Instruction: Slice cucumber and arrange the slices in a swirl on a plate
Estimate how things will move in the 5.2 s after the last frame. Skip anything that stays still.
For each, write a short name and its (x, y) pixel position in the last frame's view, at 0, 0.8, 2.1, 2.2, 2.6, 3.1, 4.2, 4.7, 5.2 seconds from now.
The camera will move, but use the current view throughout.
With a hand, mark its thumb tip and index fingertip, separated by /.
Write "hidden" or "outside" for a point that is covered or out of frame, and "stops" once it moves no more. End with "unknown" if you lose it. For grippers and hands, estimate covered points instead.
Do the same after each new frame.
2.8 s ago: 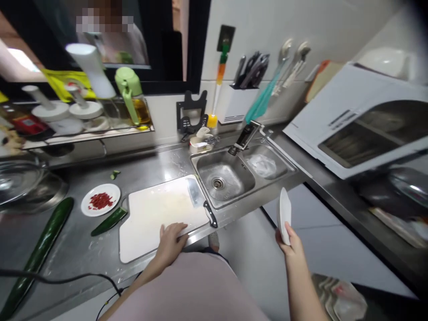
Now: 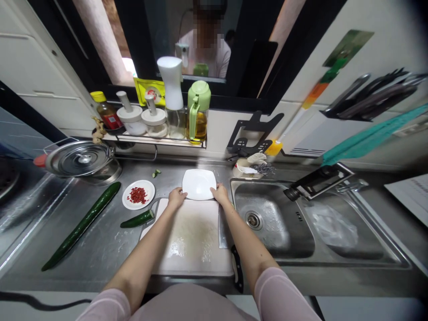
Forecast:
short cucumber piece: (138, 219) (138, 219) (144, 215) (140, 214) (158, 224) (170, 225) (178, 234) stops
black-handled cleaver: (229, 243) (229, 243) (229, 236) (228, 235) (226, 239) (220, 236) (187, 231) (187, 235) (191, 243)
left hand: (185, 193)/(185, 191) (185, 194)/(178, 187) (142, 221)/(142, 210) (144, 219)/(140, 208) (146, 222)/(159, 215) (176, 233)/(174, 220) (178, 240)/(183, 230) stops
right hand: (212, 188)/(214, 186) (217, 188)/(220, 183) (232, 250)/(236, 241) (232, 250)/(236, 241) (230, 252)/(234, 243) (221, 246)/(224, 240) (195, 251)/(194, 245) (195, 256)/(193, 250) (200, 265)/(198, 260)

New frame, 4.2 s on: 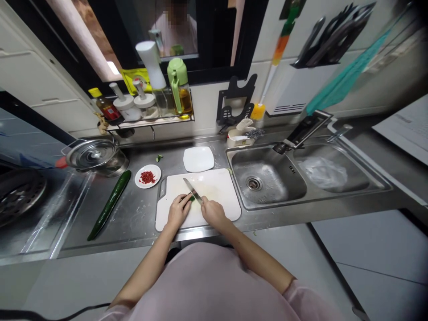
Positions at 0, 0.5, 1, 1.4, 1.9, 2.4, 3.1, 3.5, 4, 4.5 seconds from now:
short cucumber piece: (189, 199) (190, 199) (189, 199) (189, 199) (189, 199) (189, 199) (188, 200) (187, 203) (185, 204) (182, 204)
black-handled cleaver: (195, 192) (195, 195) (199, 201) (198, 199) (197, 199) (197, 200) (197, 198) (207, 195) (209, 201) (210, 194)
thin cucumber slice: hidden hidden hidden hidden hidden hidden hidden (198, 189) (196, 195) (187, 185)
left hand: (189, 201)/(192, 194) (190, 202)/(193, 195) (190, 202)/(192, 195) (190, 201)/(192, 194) (190, 201)/(192, 194) (190, 201)/(192, 194) (190, 202)/(191, 194) (182, 196)/(182, 190) (195, 194)/(196, 191) (183, 184)/(183, 182)
right hand: (203, 204)/(202, 202) (204, 208)/(203, 206) (210, 213)/(208, 212) (207, 211)/(205, 210) (206, 211)/(204, 209) (206, 211)/(203, 210) (207, 205)/(205, 204) (216, 202)/(214, 191) (215, 206)/(212, 195) (222, 201)/(220, 191)

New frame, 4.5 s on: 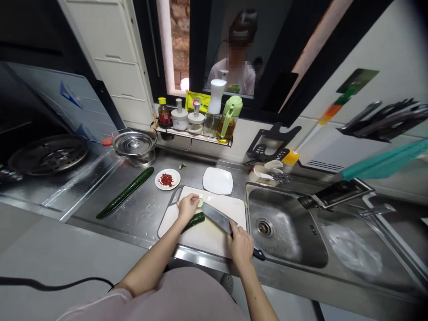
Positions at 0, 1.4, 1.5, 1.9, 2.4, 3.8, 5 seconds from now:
black-handled cleaver: (221, 221) (228, 223) (228, 220) (229, 216) (207, 224) (203, 222) (203, 218)
thin cucumber slice: (200, 202) (187, 192) stops
left hand: (198, 200)/(198, 198) (187, 192)/(188, 190) (191, 201)/(193, 198) (196, 223)/(201, 213) stops
right hand: (231, 234)/(231, 222) (238, 237)/(237, 228) (237, 234)/(236, 229) (229, 226)/(227, 230) (213, 237)/(212, 236) (211, 238)/(207, 236) (209, 236)/(205, 234)

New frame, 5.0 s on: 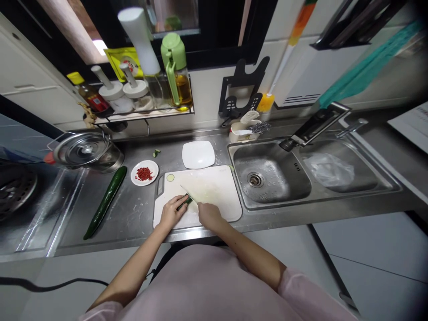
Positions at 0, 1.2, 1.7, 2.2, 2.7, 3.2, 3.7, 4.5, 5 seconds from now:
short cucumber piece: (185, 202) (184, 203) (181, 208) (180, 211) (178, 218) stops
black-handled cleaver: (192, 197) (190, 196) (200, 191) (202, 192) (201, 194) (207, 197) (209, 193) (214, 193) (210, 191)
thin cucumber slice: hidden hidden hidden hidden (196, 187) (195, 190) (186, 183) (176, 176) (176, 176)
left hand: (186, 204)/(188, 196) (186, 204)/(189, 196) (187, 207)/(192, 198) (186, 210)/(190, 198) (186, 208)/(182, 196) (192, 190)/(194, 183) (183, 183)/(184, 181) (173, 176)/(173, 172) (168, 176)/(169, 174)
right hand: (203, 211)/(199, 210) (201, 207)/(198, 205) (207, 200)/(206, 199) (210, 201)/(209, 197) (207, 204)/(210, 191) (209, 207)/(207, 193) (218, 205)/(220, 193) (220, 202)/(222, 192) (216, 200)/(217, 194)

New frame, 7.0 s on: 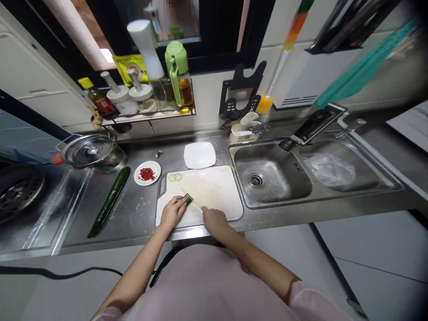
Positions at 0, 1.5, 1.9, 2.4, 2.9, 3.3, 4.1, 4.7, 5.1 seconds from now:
short cucumber piece: (185, 202) (186, 198) (187, 198) (187, 198) (187, 198) (187, 205) (176, 215) (150, 212) (150, 212)
black-handled cleaver: (195, 202) (193, 200) (193, 200) (196, 201) (195, 200) (194, 200) (204, 191) (208, 197) (214, 198)
thin cucumber slice: hidden hidden hidden hidden hidden hidden (195, 181) (197, 187) (202, 190)
left hand: (185, 204)/(189, 197) (184, 203)/(189, 197) (184, 203)/(189, 196) (184, 202)/(188, 195) (184, 202)/(188, 195) (184, 203)/(188, 195) (184, 201)/(184, 193) (194, 189)/(194, 182) (197, 188)/(200, 187)

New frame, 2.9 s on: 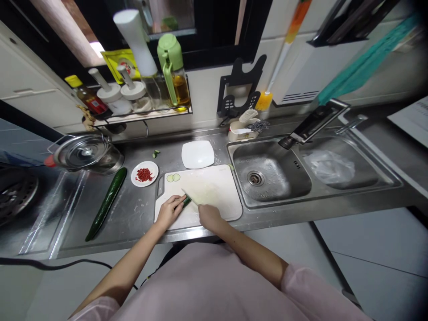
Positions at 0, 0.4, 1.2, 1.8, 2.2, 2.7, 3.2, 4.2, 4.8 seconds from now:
short cucumber piece: (184, 202) (184, 211) (172, 223) (143, 221) (143, 221) (143, 221) (143, 221) (150, 214) (167, 223)
black-handled cleaver: (193, 201) (193, 201) (202, 192) (206, 198) (213, 199) (216, 194) (217, 194) (211, 191) (200, 202)
thin cucumber slice: hidden hidden (193, 182) (195, 188) (200, 191) (182, 177) stops
left hand: (182, 203)/(187, 196) (182, 204)/(187, 196) (182, 202)/(182, 194) (192, 190)/(193, 183) (196, 189)/(198, 188) (180, 177)/(181, 175) (177, 176)/(178, 172) (178, 192)/(179, 188) (183, 202)/(185, 197)

